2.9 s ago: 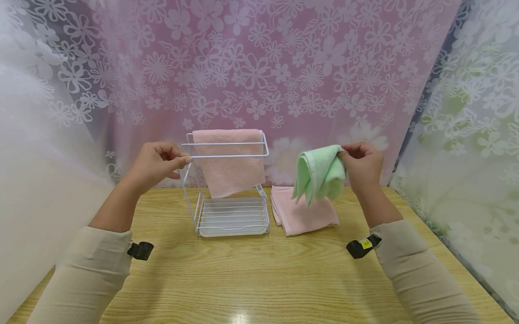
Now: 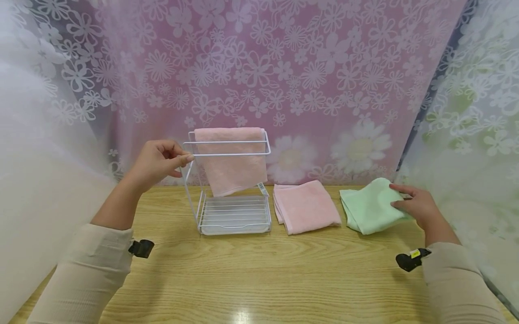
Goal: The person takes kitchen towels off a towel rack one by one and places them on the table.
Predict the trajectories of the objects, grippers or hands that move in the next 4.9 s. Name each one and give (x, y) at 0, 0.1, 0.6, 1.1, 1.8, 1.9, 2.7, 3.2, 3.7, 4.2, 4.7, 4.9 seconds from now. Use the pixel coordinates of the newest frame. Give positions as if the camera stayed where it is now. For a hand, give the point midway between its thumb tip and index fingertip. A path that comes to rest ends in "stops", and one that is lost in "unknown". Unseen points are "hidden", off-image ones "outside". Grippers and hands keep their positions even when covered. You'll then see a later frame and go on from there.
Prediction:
light green towel: (373, 207) (373, 208) (371, 210) (371, 210) (364, 213) stops
right hand: (393, 193) (393, 195) (393, 202) (393, 202) (383, 190) (380, 189) (364, 184) (355, 183) (348, 182) (336, 176) (325, 172) (321, 167)

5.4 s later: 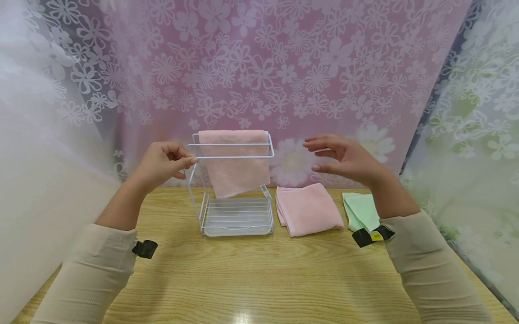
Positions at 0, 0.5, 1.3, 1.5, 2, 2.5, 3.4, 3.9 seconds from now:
right hand: (315, 158) (299, 152) (276, 144) (272, 141) (258, 135) (246, 132) (236, 134) (237, 135)

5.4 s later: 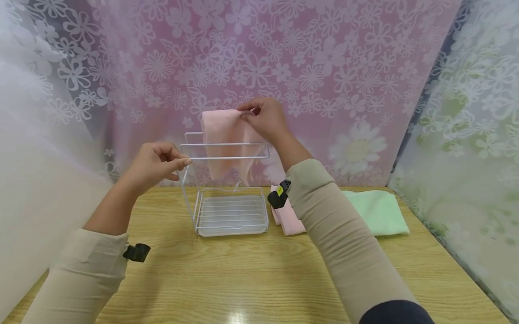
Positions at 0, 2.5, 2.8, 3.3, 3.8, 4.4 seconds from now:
pink towel: (231, 144) (265, 123) (271, 120) (276, 122) (285, 122) (294, 124)
right hand: (245, 113) (297, 103) (305, 102) (313, 105) (324, 107) (335, 112)

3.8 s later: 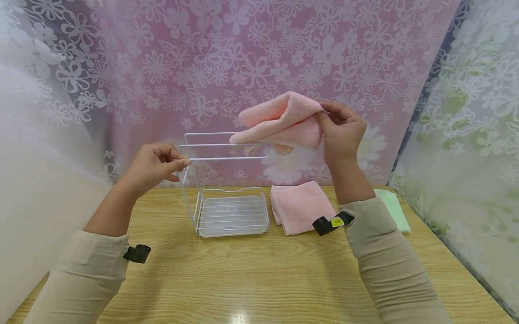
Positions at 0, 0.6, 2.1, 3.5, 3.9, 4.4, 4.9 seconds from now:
pink towel: (284, 121) (293, 123) (323, 161) (309, 215) (314, 222) (335, 229) (342, 235)
right hand: (323, 106) (334, 111) (354, 138) (336, 189) (346, 200) (365, 211) (372, 219)

